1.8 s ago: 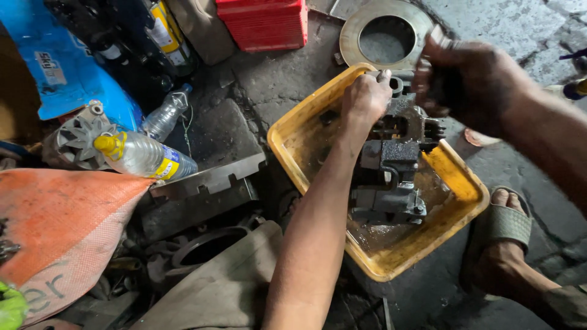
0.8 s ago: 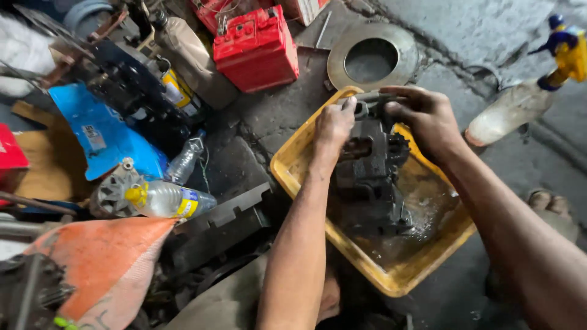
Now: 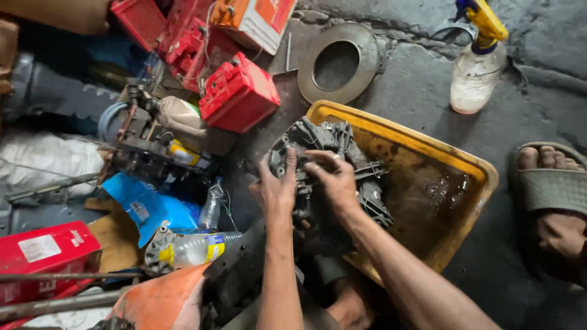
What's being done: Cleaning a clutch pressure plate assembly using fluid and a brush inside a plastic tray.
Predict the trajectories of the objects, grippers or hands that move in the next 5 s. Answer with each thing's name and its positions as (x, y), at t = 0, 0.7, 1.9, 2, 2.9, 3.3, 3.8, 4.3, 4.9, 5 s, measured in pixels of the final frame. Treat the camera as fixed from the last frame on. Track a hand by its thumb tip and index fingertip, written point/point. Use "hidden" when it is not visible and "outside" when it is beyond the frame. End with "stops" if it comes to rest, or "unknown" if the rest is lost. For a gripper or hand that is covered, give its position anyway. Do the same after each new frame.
dark metal clutch cover assembly: (328, 183) (309, 180) (304, 181) (301, 180) (305, 186) (303, 184) stops
clear spray bottle with yellow and blue trigger: (479, 66) (479, 66) (479, 66) (479, 66) (452, 82) (451, 120) (406, 137) (401, 152) stops
dark scrubbing pad: (323, 165) (357, 169) (335, 170) (348, 167) (377, 207) stops
left hand: (293, 153)/(266, 156) (271, 155)/(258, 159) (265, 156)/(256, 160) (264, 156)/(255, 160) (264, 162)/(254, 166) (261, 163)/(251, 167) (267, 157)/(257, 162) stops
right hand: (309, 166)/(309, 153) (361, 176)/(351, 165) (346, 183)/(332, 173) (358, 177)/(345, 168) (421, 72)/(428, 30) (403, 122)/(379, 108) (347, 159)/(318, 148) (332, 162)/(316, 152) (328, 158)/(307, 147) (325, 159)/(304, 147)

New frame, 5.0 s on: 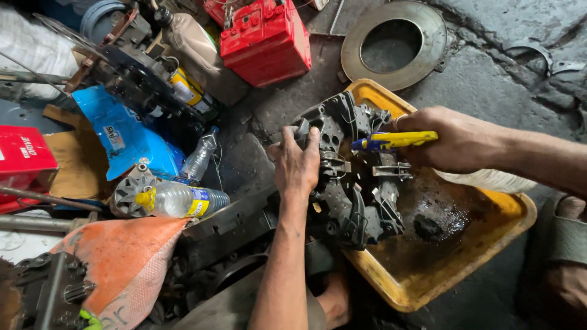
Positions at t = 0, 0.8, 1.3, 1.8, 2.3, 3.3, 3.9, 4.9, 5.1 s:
clear spray bottle with yellow and blue trigger: (463, 165) (476, 145) (488, 140) (488, 140) (495, 139) (473, 144) (488, 140) (503, 145) (502, 149)
right hand: (398, 160)/(372, 135) (392, 160)/(378, 139) (397, 156)/(379, 136) (398, 156)/(380, 134) (423, 104)/(420, 90) (406, 109)/(404, 83) (421, 105)/(419, 86) (445, 101)/(436, 86) (438, 110)/(434, 92)

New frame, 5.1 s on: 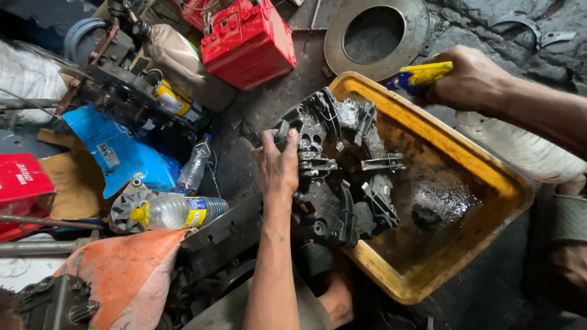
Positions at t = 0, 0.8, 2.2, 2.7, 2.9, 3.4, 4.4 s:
clear spray bottle with yellow and blue trigger: (497, 133) (474, 141) (445, 170) (448, 174) (450, 174) (453, 177) (452, 195)
right hand: (426, 98)/(421, 80) (403, 111)/(396, 95) (377, 115)/(373, 117) (387, 122)/(376, 117) (385, 125)/(379, 117) (392, 122)/(379, 116) (406, 128)/(399, 131)

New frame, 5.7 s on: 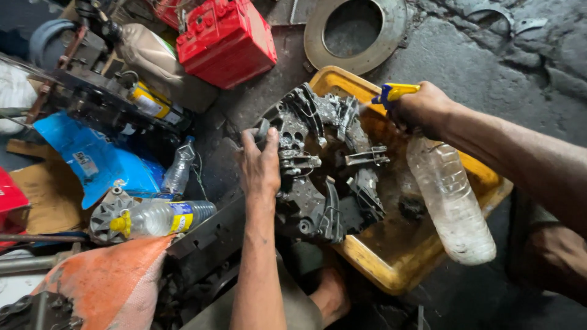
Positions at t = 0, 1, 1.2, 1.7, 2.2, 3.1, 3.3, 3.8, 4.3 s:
clear spray bottle with yellow and blue trigger: (442, 182) (460, 203) (468, 219) (477, 244) (485, 262) (495, 286) stops
right hand: (392, 110)/(392, 118) (414, 136)/(405, 141) (413, 147)/(401, 143) (422, 176)/(411, 177) (434, 192)/(418, 193) (427, 219)/(412, 219) (429, 221)/(418, 213) (433, 222)/(423, 217) (428, 219)/(421, 219)

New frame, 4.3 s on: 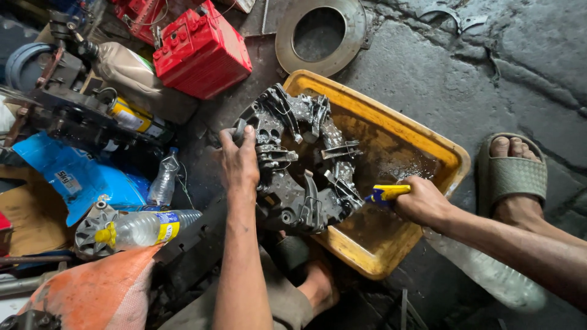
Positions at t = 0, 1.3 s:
clear spray bottle with yellow and blue trigger: (466, 257) (442, 228)
right hand: (399, 202)/(394, 203) (388, 179)/(376, 170)

